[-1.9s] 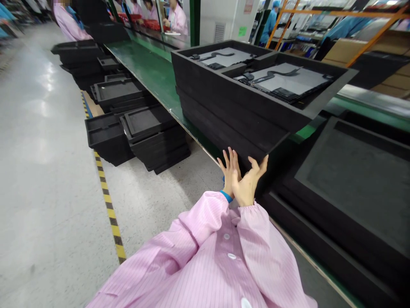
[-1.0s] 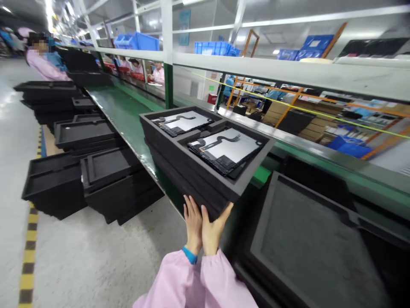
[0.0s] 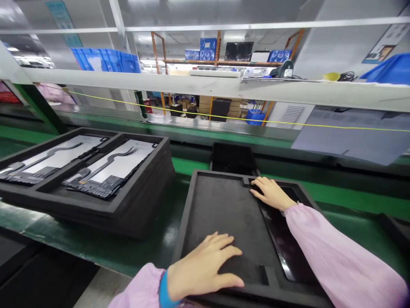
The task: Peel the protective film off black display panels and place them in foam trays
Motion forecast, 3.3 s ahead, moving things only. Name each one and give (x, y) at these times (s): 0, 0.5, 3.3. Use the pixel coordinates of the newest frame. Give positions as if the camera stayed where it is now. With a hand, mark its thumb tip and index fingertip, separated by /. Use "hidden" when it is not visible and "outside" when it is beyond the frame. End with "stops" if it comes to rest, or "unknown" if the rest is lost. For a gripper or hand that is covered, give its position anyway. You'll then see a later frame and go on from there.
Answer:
black display panel with film: (291, 233) (272, 210) (218, 189)
left hand: (244, 295)/(241, 253) (240, 258)/(233, 217) (196, 214)/(184, 187)
right hand: (251, 191)/(251, 188) (250, 141)/(252, 144) unknown

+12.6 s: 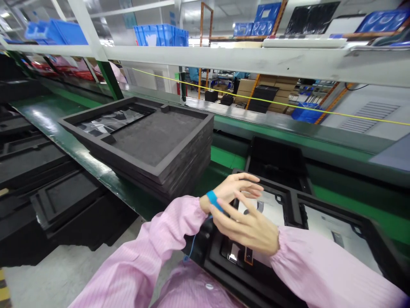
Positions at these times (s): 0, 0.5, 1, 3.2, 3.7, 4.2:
black display panel with film: (263, 218) (257, 240) (337, 241) (296, 202) (264, 215) (267, 216)
left hand: (253, 181)/(259, 181) (239, 224)/(247, 215) (273, 235)/(266, 205) (259, 239)/(241, 185) (228, 218)/(218, 182) (221, 216)/(214, 183)
right hand: (233, 224)/(215, 218) (238, 183)/(243, 181) (369, 147)/(362, 169) unknown

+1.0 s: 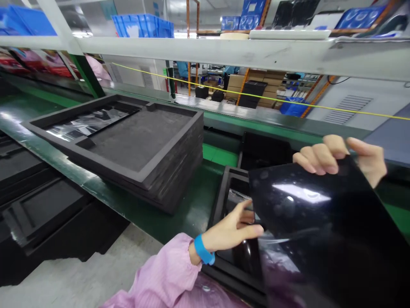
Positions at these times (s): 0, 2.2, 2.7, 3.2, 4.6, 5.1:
black display panel with film: (327, 235) (287, 199) (256, 215) (258, 217) (280, 241) (277, 241)
left hand: (266, 234)/(258, 202) (251, 241)/(232, 184) (221, 219)/(210, 183) (213, 218)/(205, 184) unknown

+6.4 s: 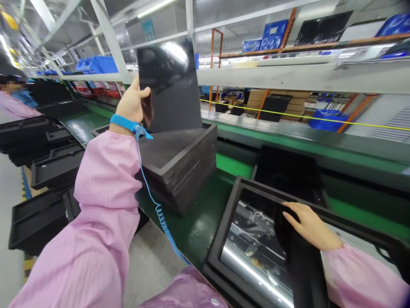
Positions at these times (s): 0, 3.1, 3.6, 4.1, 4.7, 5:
black display panel with film: (170, 87) (163, 147) stops
black display panel with film: (259, 244) (311, 236) (287, 254) (257, 243) (243, 238) (253, 238)
left hand: (159, 92)/(158, 73) (240, 235)/(238, 196) (232, 232)/(231, 196) (235, 211)/(233, 185) (224, 187)/(229, 173) (223, 184)/(225, 172)

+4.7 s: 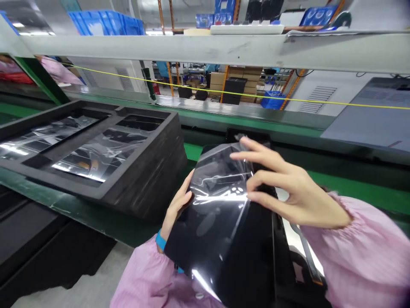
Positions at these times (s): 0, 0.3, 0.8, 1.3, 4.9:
black display panel with film: (221, 227) (230, 227) (230, 215) (254, 208) (57, 122)
left hand: (193, 187)/(197, 168) (192, 183)/(193, 167) (197, 185)/(201, 174) (198, 179)/(195, 159) (81, 130)/(87, 119)
right hand: (249, 193)/(253, 198) (248, 162)/(257, 171) (251, 161)/(262, 172) (258, 155)/(268, 164) (280, 201)/(269, 190)

